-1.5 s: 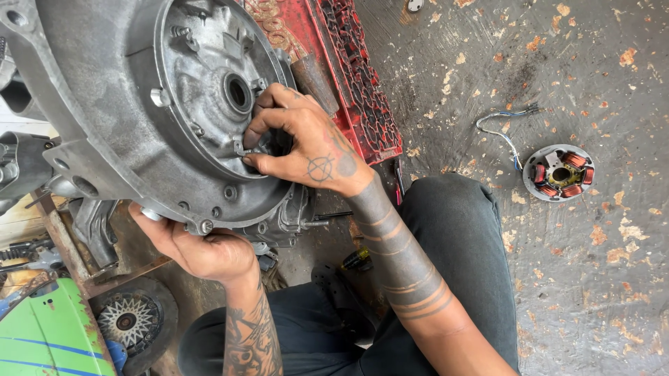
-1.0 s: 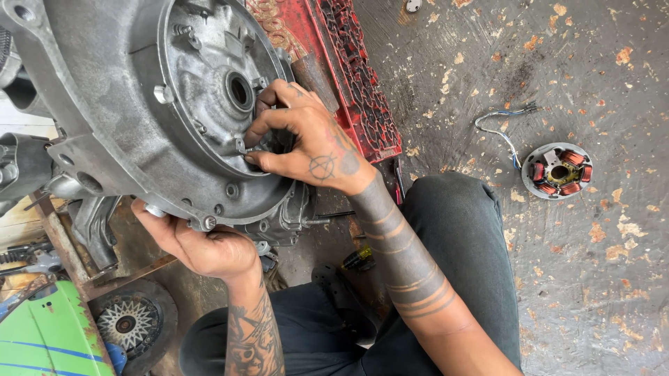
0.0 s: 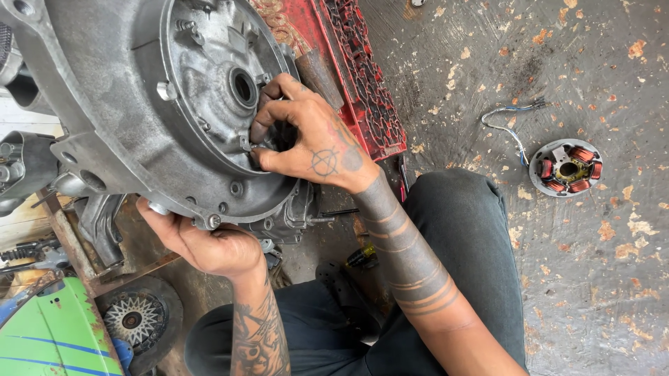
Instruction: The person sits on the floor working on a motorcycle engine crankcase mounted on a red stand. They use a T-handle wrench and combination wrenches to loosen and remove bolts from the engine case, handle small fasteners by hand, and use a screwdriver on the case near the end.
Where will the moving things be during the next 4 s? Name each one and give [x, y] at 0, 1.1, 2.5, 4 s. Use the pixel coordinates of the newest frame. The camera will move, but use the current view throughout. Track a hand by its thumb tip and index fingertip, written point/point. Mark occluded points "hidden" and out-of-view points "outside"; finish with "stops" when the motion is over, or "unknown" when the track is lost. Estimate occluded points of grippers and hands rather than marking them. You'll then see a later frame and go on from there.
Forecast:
silver combination wrench: [159, 208] [143, 222] [173, 282] [191, 255]
left hand: [188, 222]/[163, 182] [175, 219]/[181, 208] [180, 294]/[182, 285] [247, 229]/[213, 246]
right hand: [262, 156]/[264, 142] [311, 152]/[303, 134] [360, 167]/[367, 154] outside

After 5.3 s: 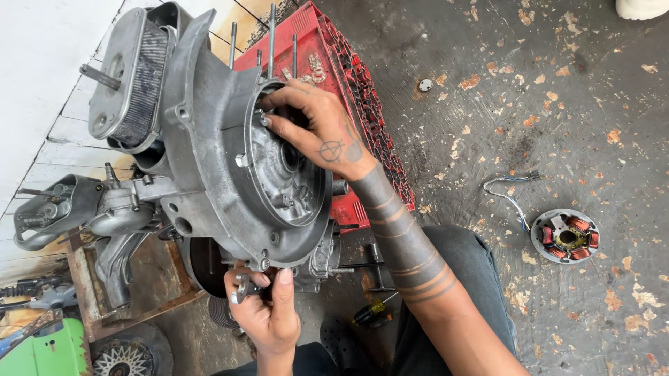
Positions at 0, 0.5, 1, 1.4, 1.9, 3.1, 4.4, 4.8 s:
silver combination wrench: [244, 289] [253, 277] [249, 266] [241, 282] [227, 308] [192, 306] [200, 292] [230, 297]
left hand: [282, 276]/[266, 285] [289, 266]/[275, 275] [281, 261]/[267, 267] [261, 284]/[249, 285] [245, 308]/[236, 312] [204, 313]/[205, 311] [214, 302]/[217, 297] [256, 296]/[247, 296]
right hand: [272, 123]/[267, 107] [266, 109]/[271, 115] [249, 99]/[259, 107] [261, 86]/[268, 100] [277, 71]/[282, 85] [409, 155]/[410, 158] [431, 168]/[431, 171] [382, 141]/[378, 140]

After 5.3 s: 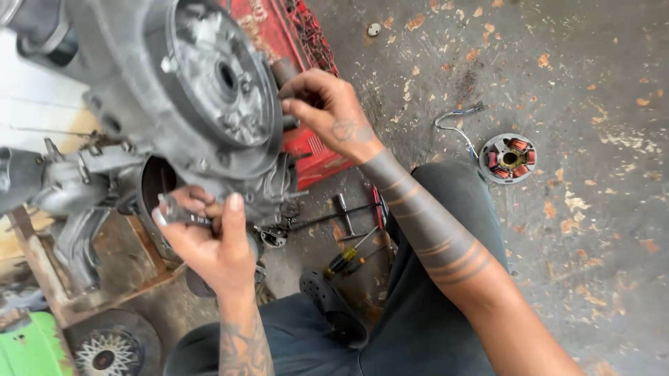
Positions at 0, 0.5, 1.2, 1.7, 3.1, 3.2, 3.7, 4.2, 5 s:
silver combination wrench: [185, 216] [204, 226] [210, 241] [211, 251] [217, 257] [218, 255] [244, 250] [161, 272] [122, 323]
left hand: [232, 201]/[196, 206] [241, 188]/[219, 201] [247, 195]/[226, 209] [249, 200]/[222, 216] [252, 205]/[230, 222] [253, 204]/[229, 220] [262, 206]/[244, 227] [199, 253]/[182, 252] [208, 270]/[212, 266]
right hand: [289, 107]/[285, 98] [263, 125]/[258, 114] [254, 112]/[247, 94] [225, 111]/[208, 86] [235, 121]/[233, 99] [237, 117]/[233, 100] [237, 106]/[232, 95] [230, 95]/[235, 86] [329, 205]/[335, 199]

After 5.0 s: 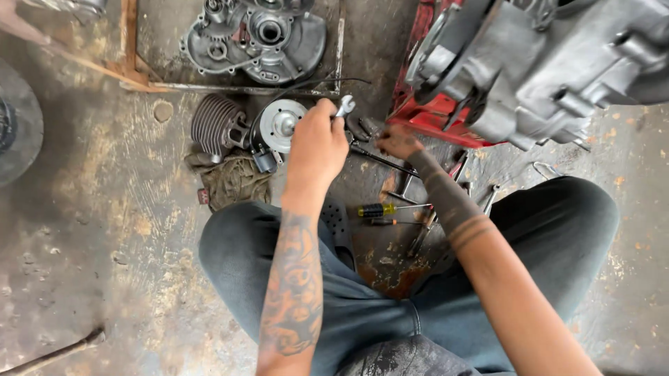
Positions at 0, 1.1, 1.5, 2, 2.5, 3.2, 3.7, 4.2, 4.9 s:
silver combination wrench: [342, 110] [386, 184] stops
large flat screwdriver with dark handle: [422, 233] [422, 233] [422, 233] [422, 233] [434, 215] outside [495, 65] [522, 92] outside
left hand: [338, 121]/[336, 120] [383, 135]/[376, 122] [402, 137]/[398, 119] [421, 135]/[416, 115] [422, 151]/[418, 135] [480, 155]/[453, 123] [467, 131]/[458, 122] [476, 128]/[453, 131] [453, 132]/[407, 102]
right hand: [374, 146]/[378, 145] [393, 195]/[385, 181] [425, 189]/[420, 187] [416, 226]/[433, 226] [422, 209]/[435, 212] [591, 186]/[598, 148] [529, 44]/[540, 23] [509, 91]/[521, 62] outside

